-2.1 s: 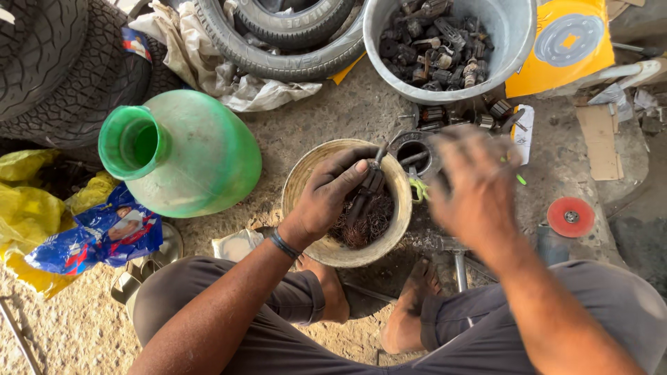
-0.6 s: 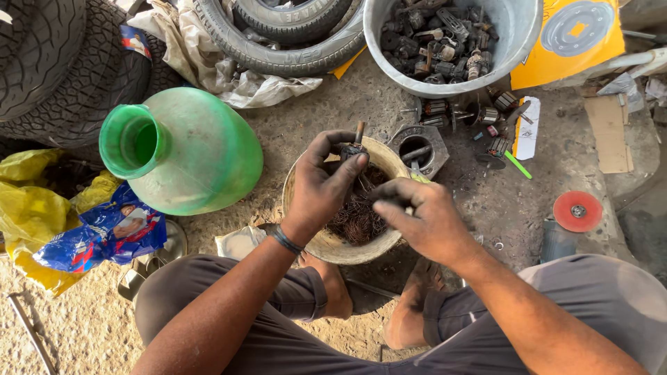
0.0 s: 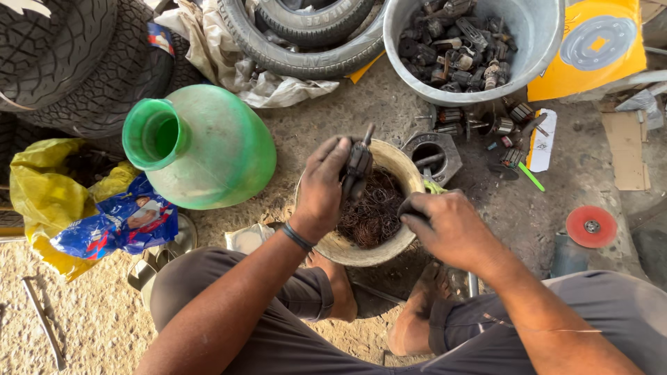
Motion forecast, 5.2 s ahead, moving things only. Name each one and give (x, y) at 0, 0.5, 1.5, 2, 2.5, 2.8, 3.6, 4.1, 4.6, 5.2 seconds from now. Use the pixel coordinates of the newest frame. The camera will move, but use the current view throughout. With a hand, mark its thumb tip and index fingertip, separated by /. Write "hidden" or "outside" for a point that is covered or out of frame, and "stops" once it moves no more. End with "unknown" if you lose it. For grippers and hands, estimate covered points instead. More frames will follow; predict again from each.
small motor armature with copper windings: (360, 161) (376, 174) (362, 154) (369, 160) (368, 163) (371, 167) (385, 170) (383, 176) (381, 177) (380, 189)
left hand: (345, 140)/(360, 156) (365, 150)/(379, 161) (369, 145)/(359, 137) (369, 152)/(377, 132) (382, 178)/(377, 151) (373, 175)/(381, 145) (385, 190)/(401, 139) (390, 182)/(388, 160) (377, 156)/(384, 157) (386, 197)/(408, 169)
right hand: (401, 219)/(400, 203) (396, 196)/(395, 187) (423, 190)/(421, 183) (404, 184)/(400, 178) (401, 201)/(396, 191) (399, 201)/(391, 190) (461, 161)/(457, 162) (419, 185)/(427, 146) (404, 192)/(402, 184) (429, 169)/(431, 162)

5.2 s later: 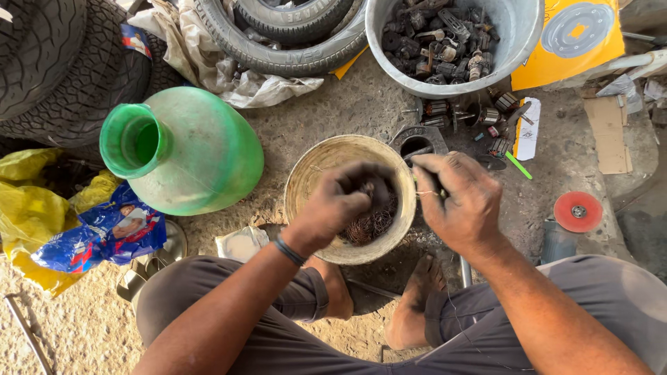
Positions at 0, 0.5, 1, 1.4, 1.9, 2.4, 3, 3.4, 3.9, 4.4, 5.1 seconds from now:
small motor armature with copper windings: (370, 190) (353, 186) (348, 185) (350, 185) (350, 185) (354, 183) (357, 186) (361, 191) (368, 202) (372, 199) (317, 175)
left hand: (376, 198)/(397, 169) (368, 174)/(374, 170) (376, 176)/(372, 174) (355, 166)/(370, 158) (376, 178)/(382, 166) (361, 183)/(364, 173) (384, 191)/(398, 182) (392, 195)/(406, 181) (391, 206)/(402, 187) (388, 210)/(408, 178) (323, 145)/(327, 134)
right hand: (418, 169)/(419, 161) (429, 157)/(431, 148) (431, 162)/(431, 154) (381, 205)/(374, 206) (390, 215)/(381, 211) (424, 193)/(407, 183) (386, 193)/(384, 189) (383, 191)/(387, 189) (399, 193)/(396, 167) (407, 180)/(397, 175) (522, 117)/(506, 136)

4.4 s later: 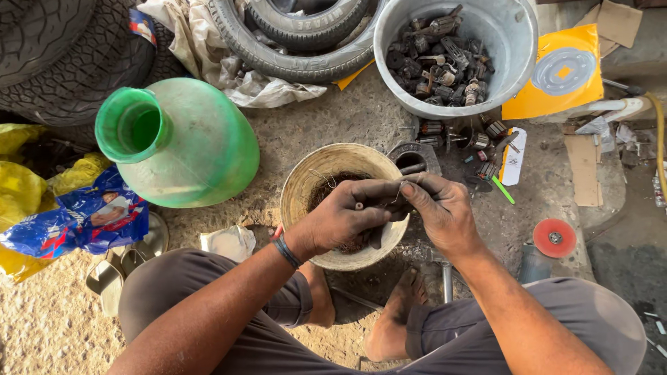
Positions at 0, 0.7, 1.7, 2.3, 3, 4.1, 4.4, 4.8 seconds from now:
small motor armature with copper windings: (370, 206) (318, 178) (382, 189) (378, 192) (385, 190) (388, 189) (388, 196) (373, 181)
left hand: (384, 218)/(405, 189) (328, 149)/(331, 140) (384, 210)/(394, 164) (390, 214)/(390, 154) (388, 213)/(382, 165) (384, 203)/(391, 177) (386, 210)/(395, 176) (373, 192)/(381, 163)
right hand: (405, 190)/(394, 186) (513, 141)/(498, 157) (398, 200)/(401, 187) (393, 205)/(398, 185) (404, 197)/(405, 185) (401, 201)/(408, 191) (405, 200)/(404, 191) (408, 194)/(426, 182)

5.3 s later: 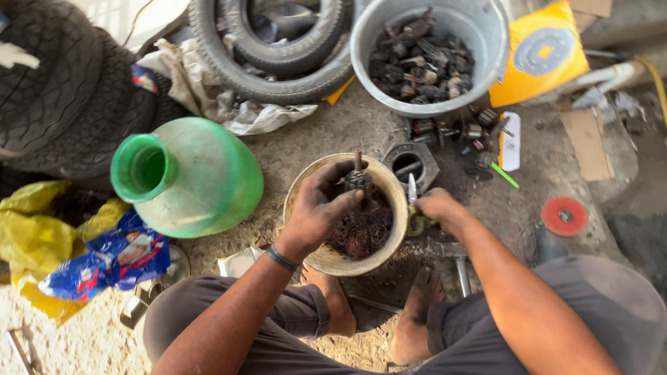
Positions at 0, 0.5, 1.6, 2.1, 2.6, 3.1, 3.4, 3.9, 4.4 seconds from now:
small motor armature with copper windings: (357, 182) (350, 172) (339, 169) (337, 175) (348, 186) (357, 193) (363, 186) (358, 190) (368, 185)
scissors with yellow-green handles: (414, 205) (438, 143) (448, 186) (434, 186) (433, 184) (429, 188) (471, 161) (388, 185) (409, 180)
left hand: (360, 193)/(363, 165) (353, 184)/(355, 155) (355, 173)/(348, 146) (357, 178)/(350, 151) (362, 192)/(364, 161) (381, 208)/(372, 173) (364, 198)/(370, 159) (371, 206)/(367, 168) (374, 200)/(371, 166)
right hand: (413, 204)/(415, 207) (421, 159)/(429, 151) (418, 173)/(407, 172) (410, 176)/(398, 175) (417, 174)/(407, 174) (415, 182)/(403, 185) (456, 139)/(447, 156) (375, 193)/(387, 185) (390, 191)/(396, 184)

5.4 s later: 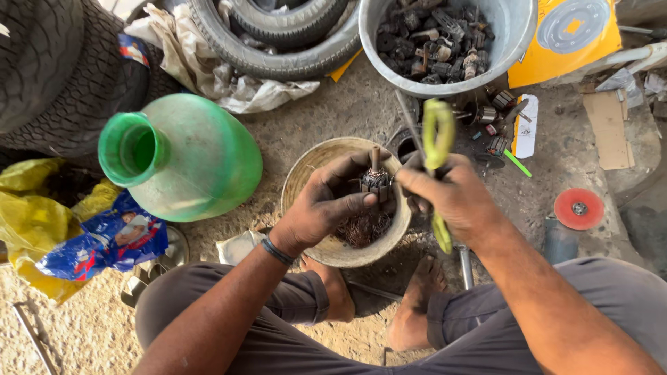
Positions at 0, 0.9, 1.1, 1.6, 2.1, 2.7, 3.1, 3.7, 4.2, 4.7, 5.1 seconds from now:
small motor armature with copper windings: (376, 183) (354, 169) (360, 168) (362, 173) (358, 181) (351, 176) (350, 178) (345, 173) (365, 191) (343, 164) (336, 156)
scissors with yellow-green handles: (434, 161) (470, 158) (458, 165) (492, 154) (503, 153) (484, 190) (461, 203) (462, 210) (411, 209) (405, 201) (423, 186)
left hand: (373, 202)/(383, 158) (365, 188)/(364, 146) (365, 188)/(367, 149) (372, 197)/(366, 152) (380, 205)/(361, 165) (376, 196)/(370, 148) (374, 197)/(364, 151) (366, 177)/(363, 150) (363, 177)/(378, 172) (334, 160)/(345, 146) (338, 158)/(336, 140)
right hand: (404, 176)/(406, 179) (440, 154)/(438, 145) (439, 164)/(426, 155) (462, 159)/(451, 153) (484, 142)/(463, 142) (432, 182)/(433, 174) (412, 192)/(414, 186) (427, 175)/(420, 170) (376, 199)/(382, 184) (385, 194)/(391, 194) (391, 196)/(394, 193)

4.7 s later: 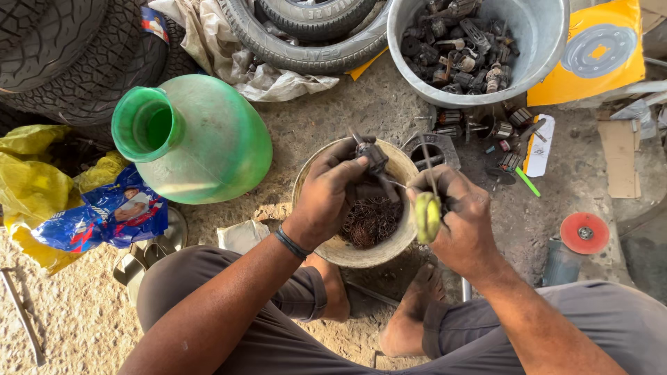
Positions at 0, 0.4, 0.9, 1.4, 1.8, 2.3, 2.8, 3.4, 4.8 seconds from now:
small motor armature with copper windings: (371, 158) (365, 149) (364, 148) (378, 161) (384, 176) (385, 174) (373, 171) (370, 161) (367, 164)
scissors with yellow-green handles: (430, 201) (450, 188) (430, 160) (523, 179) (500, 217) (487, 195) (444, 200) (459, 201) (466, 173)
left hand: (363, 153)/(374, 140) (369, 151)/(366, 134) (362, 146)/(363, 127) (388, 182)/(382, 137) (404, 197)/(382, 161) (382, 165)/(393, 161) (365, 153)/(380, 146) (387, 172)/(380, 152) (359, 141)/(378, 157)
right hand: (410, 192)/(416, 193) (417, 195)/(419, 192) (411, 190)/(411, 188) (492, 158)/(482, 147) (460, 190)/(454, 183) (446, 177)/(436, 162) (416, 189)/(421, 182) (432, 188)/(429, 188) (443, 175)/(447, 157)

